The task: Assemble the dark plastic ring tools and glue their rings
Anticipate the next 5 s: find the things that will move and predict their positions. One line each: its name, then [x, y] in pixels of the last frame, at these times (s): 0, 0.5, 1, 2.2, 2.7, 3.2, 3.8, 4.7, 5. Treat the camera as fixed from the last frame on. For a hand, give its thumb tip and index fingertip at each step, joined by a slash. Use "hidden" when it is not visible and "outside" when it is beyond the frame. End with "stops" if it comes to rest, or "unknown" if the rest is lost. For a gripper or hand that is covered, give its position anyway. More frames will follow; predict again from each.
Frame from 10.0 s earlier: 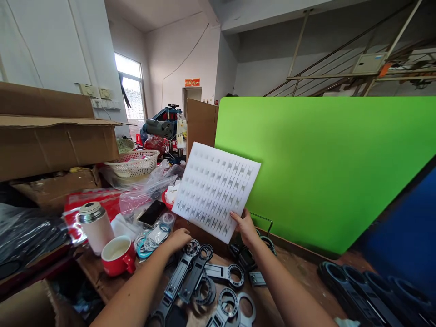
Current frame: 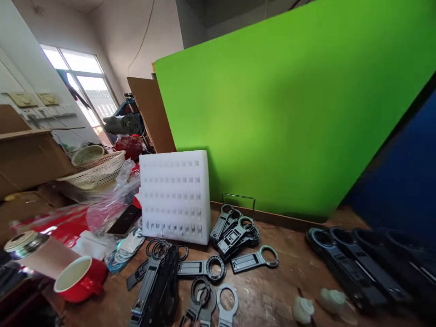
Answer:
dark plastic ring tool: [226, 306] [226, 306] [226, 306] outside outside outside [247, 325] stops
dark plastic ring tool: [192, 309] [192, 309] [192, 309] [192, 309] [192, 309] [192, 309] [190, 314] outside outside

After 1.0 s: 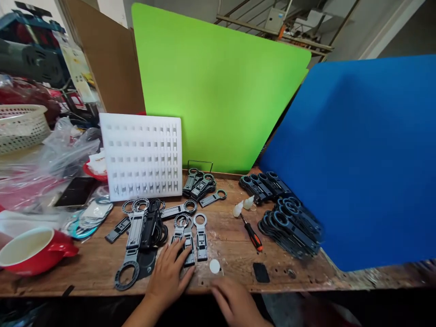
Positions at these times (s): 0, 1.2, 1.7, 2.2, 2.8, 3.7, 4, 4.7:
dark plastic ring tool: [201, 237] [196, 254] [208, 264] [220, 237] [215, 224] stops
dark plastic ring tool: [177, 234] [177, 234] [177, 234] [177, 234] [178, 235] [201, 272] [198, 259] [202, 259]
left hand: [189, 266]/[191, 247] [196, 247]/[199, 252] [214, 278]/[211, 264] [222, 241]/[222, 239] [186, 248]/[183, 236] [202, 259]/[201, 252] [195, 255]/[201, 247] [201, 254]/[200, 250]
right hand: [217, 289]/[210, 286] [213, 273]/[214, 266] [221, 265]/[218, 263] [241, 253]/[236, 252] [240, 257]/[231, 248] [204, 278]/[198, 255] [205, 271]/[201, 248] [209, 267]/[205, 258]

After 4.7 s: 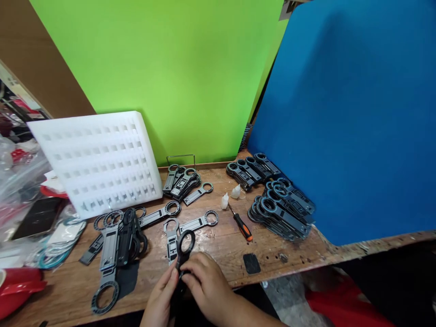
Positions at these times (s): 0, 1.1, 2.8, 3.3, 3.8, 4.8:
dark plastic ring tool: [181, 268] [150, 236] hidden hidden [201, 258] [204, 256]
black and orange screwdriver: [240, 224] [205, 289] [232, 276] [265, 228] stops
left hand: [175, 266]/[178, 258] [154, 237]/[152, 230] unknown
right hand: [184, 280]/[178, 271] [220, 292]/[210, 288] [238, 273]/[228, 273] [218, 267]/[215, 241] [204, 271]/[202, 267] [205, 266]/[203, 267]

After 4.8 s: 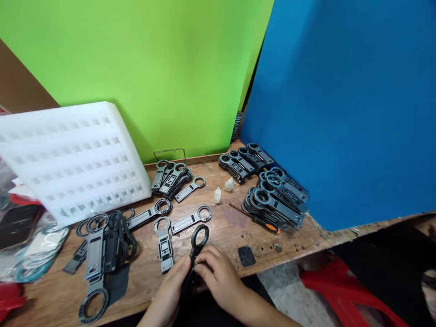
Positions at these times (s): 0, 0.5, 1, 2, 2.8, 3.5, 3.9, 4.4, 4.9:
dark plastic ring tool: [193, 257] [190, 255] [188, 259] [190, 263] [144, 250] [130, 263] [127, 272] [117, 278] [139, 248]
black and orange screwdriver: [259, 220] [259, 220] [259, 220] [255, 217] [208, 301] [199, 302] [204, 304] [191, 306] [201, 299]
left hand: [192, 258]/[200, 250] [189, 253]/[196, 255] [191, 261]/[197, 253] [200, 278]/[197, 256] [151, 245]/[157, 240] [122, 261]/[132, 239] [145, 265]/[134, 249] [137, 256]/[131, 251] [154, 241]/[146, 238]
right hand: [196, 266]/[194, 268] [196, 273]/[194, 273] [193, 273]/[193, 278] [252, 238]/[249, 234] [221, 305]/[211, 298] [204, 304]/[197, 307] [208, 290]/[205, 319] [194, 309]/outside [206, 290]/[199, 310]

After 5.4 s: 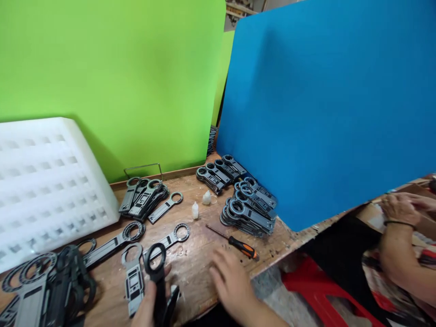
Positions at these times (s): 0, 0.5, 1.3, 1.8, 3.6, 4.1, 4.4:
dark plastic ring tool: [159, 283] [150, 284] [161, 294] [159, 301] [163, 264] [170, 261] [170, 261]
dark plastic ring tool: [134, 282] [134, 282] [134, 282] [134, 282] [118, 302] [141, 300] [161, 277]
left hand: [156, 275]/[168, 263] [154, 277]/[162, 264] [161, 291]/[172, 283] [152, 283]/[173, 275] [127, 299]/[125, 285] [138, 289]/[151, 278] [158, 297]/[161, 279]
right hand: [213, 271]/[208, 250] outside/[169, 325] [167, 316]/[165, 322] [163, 319]/[162, 324] [175, 268]/[171, 261] [149, 304]/[142, 283] [158, 275]/[161, 248]

